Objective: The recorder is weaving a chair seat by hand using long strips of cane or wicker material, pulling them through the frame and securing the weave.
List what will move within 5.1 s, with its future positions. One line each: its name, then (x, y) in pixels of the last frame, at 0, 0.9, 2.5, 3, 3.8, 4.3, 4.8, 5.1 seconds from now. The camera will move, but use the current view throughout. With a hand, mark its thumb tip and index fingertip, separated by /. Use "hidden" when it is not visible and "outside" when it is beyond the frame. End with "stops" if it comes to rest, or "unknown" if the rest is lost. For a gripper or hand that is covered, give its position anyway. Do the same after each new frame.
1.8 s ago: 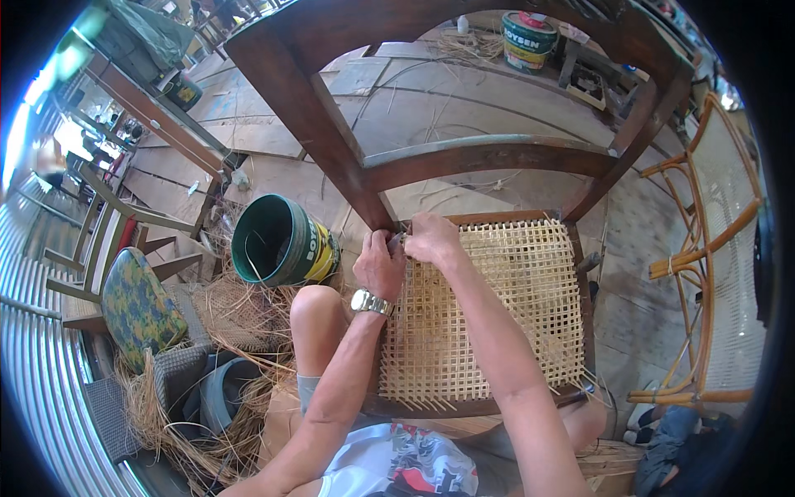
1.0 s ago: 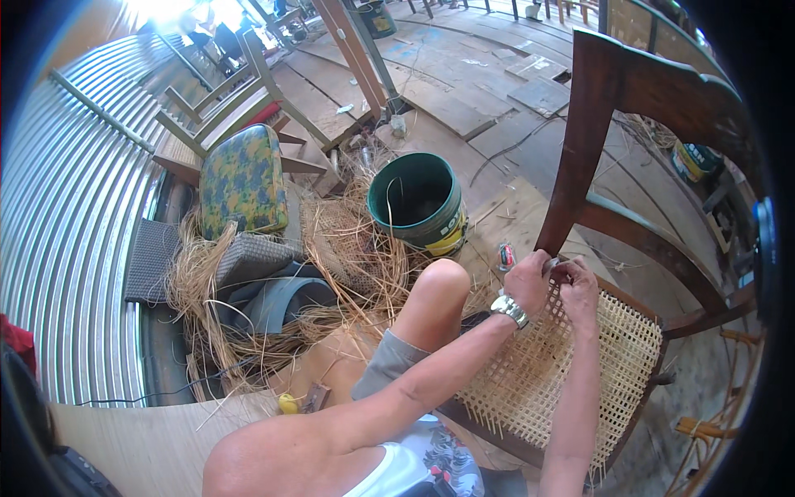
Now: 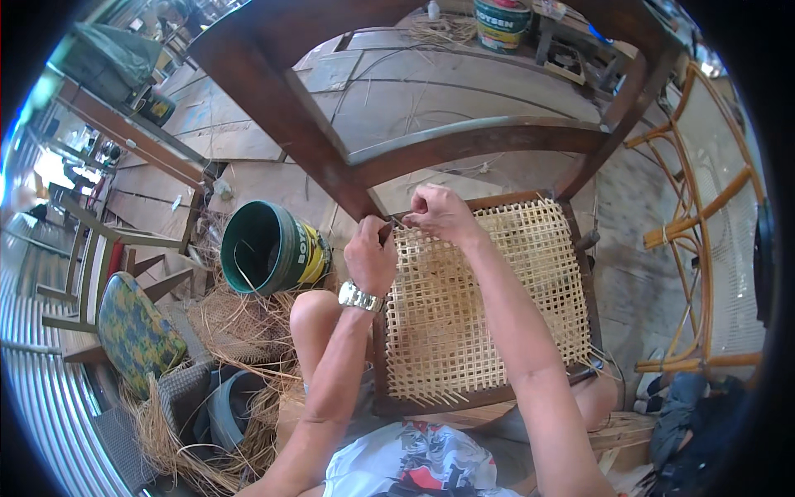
yellow and green handled pliers: hidden hidden hidden (486, 487) (527, 477) (562, 464) (577, 423) (578, 414)
long thin cane strip: (397, 221) (390, 225) (578, 335) (578, 335) (576, 334) (576, 376) (569, 385) (570, 382)
left hand: (389, 229)/(383, 229) (397, 225)/(397, 221) (356, 212)/(363, 189) (383, 213)/(389, 193) (611, 355)/(611, 335) (595, 393)/(601, 386) (589, 403)/(595, 397) (589, 403)/(595, 397)
right hand: (406, 224)/(418, 211) (400, 223)/(398, 216) (609, 431)/(604, 430) outside (473, 488)/(495, 481) (556, 466)/(558, 447) (568, 419)/(572, 404) (566, 411)/(571, 396)

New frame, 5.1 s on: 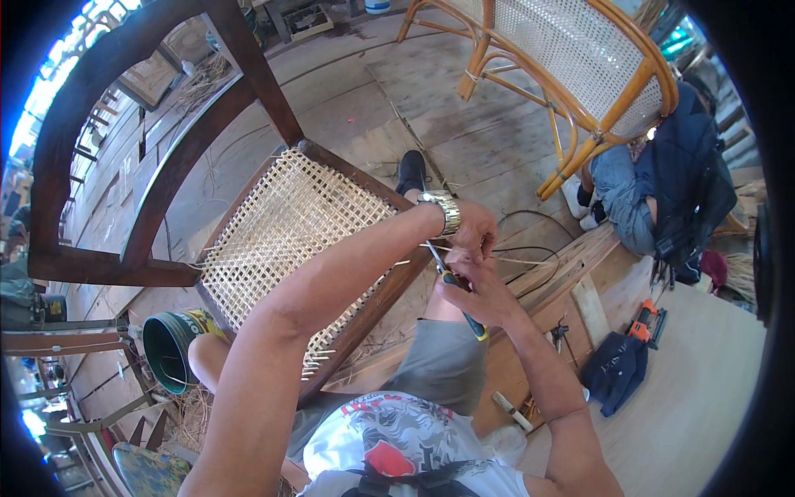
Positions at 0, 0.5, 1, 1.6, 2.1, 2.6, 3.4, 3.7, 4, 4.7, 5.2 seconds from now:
yellow and green handled pliers: (453, 286) (520, 353) (508, 399) (501, 406) stops
long thin cane strip: (487, 257) (477, 213) (300, 335) (448, 346) (412, 331) (407, 305) (407, 243) (409, 239) (410, 239) (404, 244) (414, 238)
left hand: (474, 265)/(480, 255) (463, 227)/(457, 224) (301, 342)/(309, 344) (394, 372)/(393, 364) (369, 355)/(366, 354) (370, 321)/(367, 320) (378, 270)/(375, 274) (382, 259)/(373, 269) (383, 258)/(375, 271) (386, 260)/(377, 264) (391, 266)/(385, 271)
right hand: (442, 292)/(446, 275) (510, 372)/(512, 331) (498, 401)/(519, 376) (469, 361)/(471, 355) (413, 322)/(413, 292) (399, 313)/(402, 310) (421, 238)/(423, 233) (417, 237)/(419, 231) (418, 238)/(421, 231) (405, 248)/(405, 242) (414, 239)/(416, 233)

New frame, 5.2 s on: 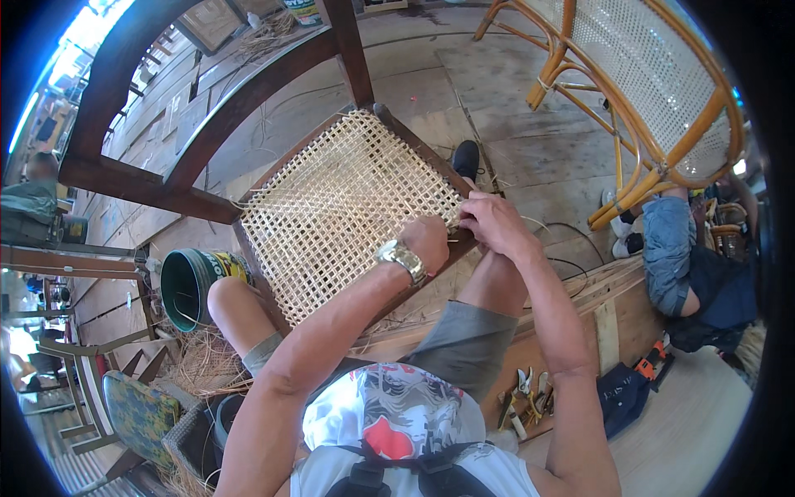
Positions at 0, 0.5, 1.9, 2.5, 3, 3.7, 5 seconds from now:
long thin cane strip: (455, 226) (454, 225) (446, 220) (443, 224) (421, 228) (426, 217) (399, 206)
left hand: (436, 244)/(429, 248) (434, 242)/(429, 240) (417, 233)/(411, 234) (428, 232)/(416, 237) (395, 229)/(375, 245) (407, 230)/(397, 230) (377, 219)/(363, 234)
right hand: (464, 223)/(467, 218) (465, 223)/(467, 219) (458, 216)/(458, 213) (452, 219)/(456, 215) (450, 228)/(448, 223) (436, 213)/(444, 211) (411, 215)/(414, 209)

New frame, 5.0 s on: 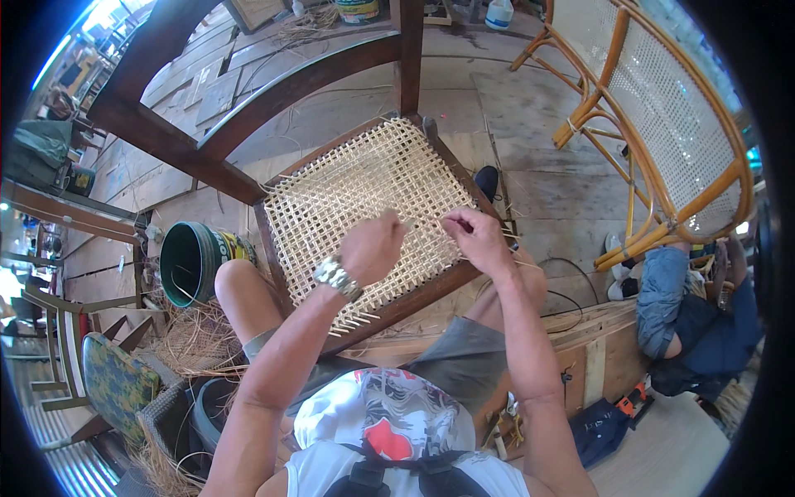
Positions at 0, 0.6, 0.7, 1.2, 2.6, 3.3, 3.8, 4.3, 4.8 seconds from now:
long thin cane strip: (429, 219) (455, 231) (454, 232) (454, 241) (317, 219) (524, 257) (516, 266) (556, 282) (540, 269)
small metal weaving tool: hidden hidden hidden hidden (237, 209) (258, 196) (248, 206) (246, 210) (243, 215)
left hand: (406, 227)/(389, 239) (426, 252)/(419, 251) (429, 250)/(423, 244) (426, 235)/(417, 235) (254, 210)/(244, 214) (272, 196)/(260, 206) (263, 197)/(252, 208) (273, 197)/(263, 208) (252, 198)/(247, 206)
right hand: (439, 229)/(441, 224) (464, 233)/(466, 232) (467, 232)/(469, 232) (448, 245)/(451, 238) (373, 231)/(380, 236) (544, 265)/(546, 263) (534, 272)/(538, 272) (625, 319)/(630, 324) (589, 339)/(592, 336)

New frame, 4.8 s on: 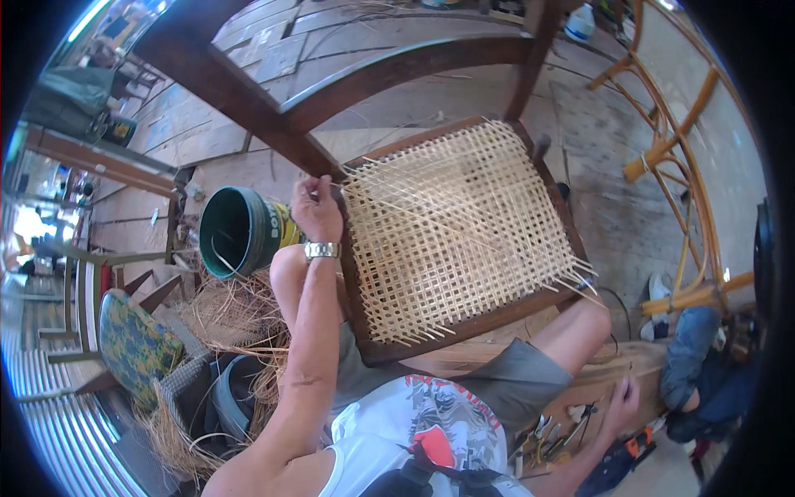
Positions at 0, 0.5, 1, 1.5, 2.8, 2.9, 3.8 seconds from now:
long thin cane strip: (594, 299) (452, 223) (430, 205) (572, 275) (519, 241) (517, 243) (513, 247)
small metal weaving tool: (312, 194) (292, 184) (267, 184) hidden (495, 235) (494, 242) (505, 249)
left hand: (325, 176)/(317, 185) (306, 166)/(303, 174) (274, 167)/(277, 175) (409, 224)/(426, 215) (490, 241)/(477, 242) (490, 246)/(477, 249) (501, 255)/(487, 254)
right hand: (626, 379)/(628, 376) (488, 247)/(492, 250) (465, 226)/(469, 227) (663, 279)/(667, 275) (532, 255)/(540, 254) (533, 257)/(538, 256) (523, 254)/(526, 254)

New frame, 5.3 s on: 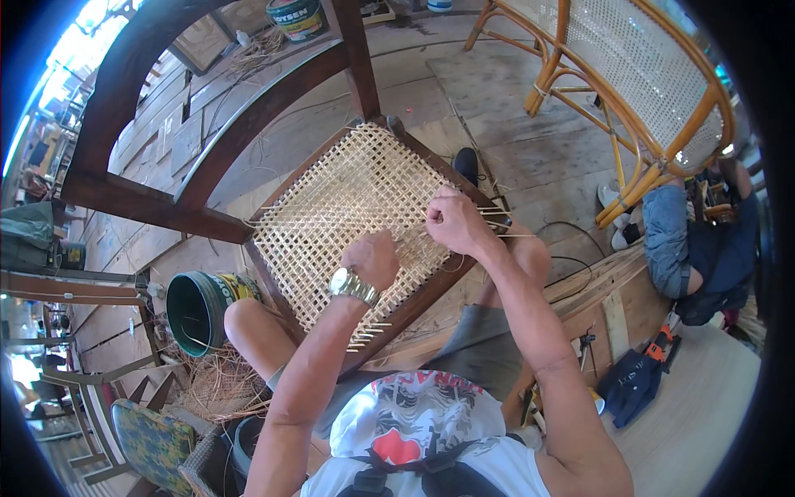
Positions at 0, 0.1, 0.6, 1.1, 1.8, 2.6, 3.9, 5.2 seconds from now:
long thin cane strip: (416, 225) (416, 224) (410, 232) (350, 229) (408, 221) (370, 229) (395, 226) (392, 229)
small metal weaving tool: (397, 242) (392, 241) (363, 235) (328, 229) (322, 232) (317, 236) (370, 244) (384, 239)
left hand: (387, 249)/(383, 250) (391, 244)/(387, 245) (400, 236)/(388, 241) (323, 233)/(308, 243) (384, 240)/(375, 242) (327, 236)/(313, 248) (366, 245)/(357, 252) (379, 249)/(374, 249)
right hand: (432, 219)/(436, 221) (432, 219)/(435, 221) (418, 234)/(421, 231) (375, 219)/(376, 213) (417, 217)/(421, 219) (404, 235)/(406, 229) (410, 220)/(414, 220) (400, 227)/(405, 227)

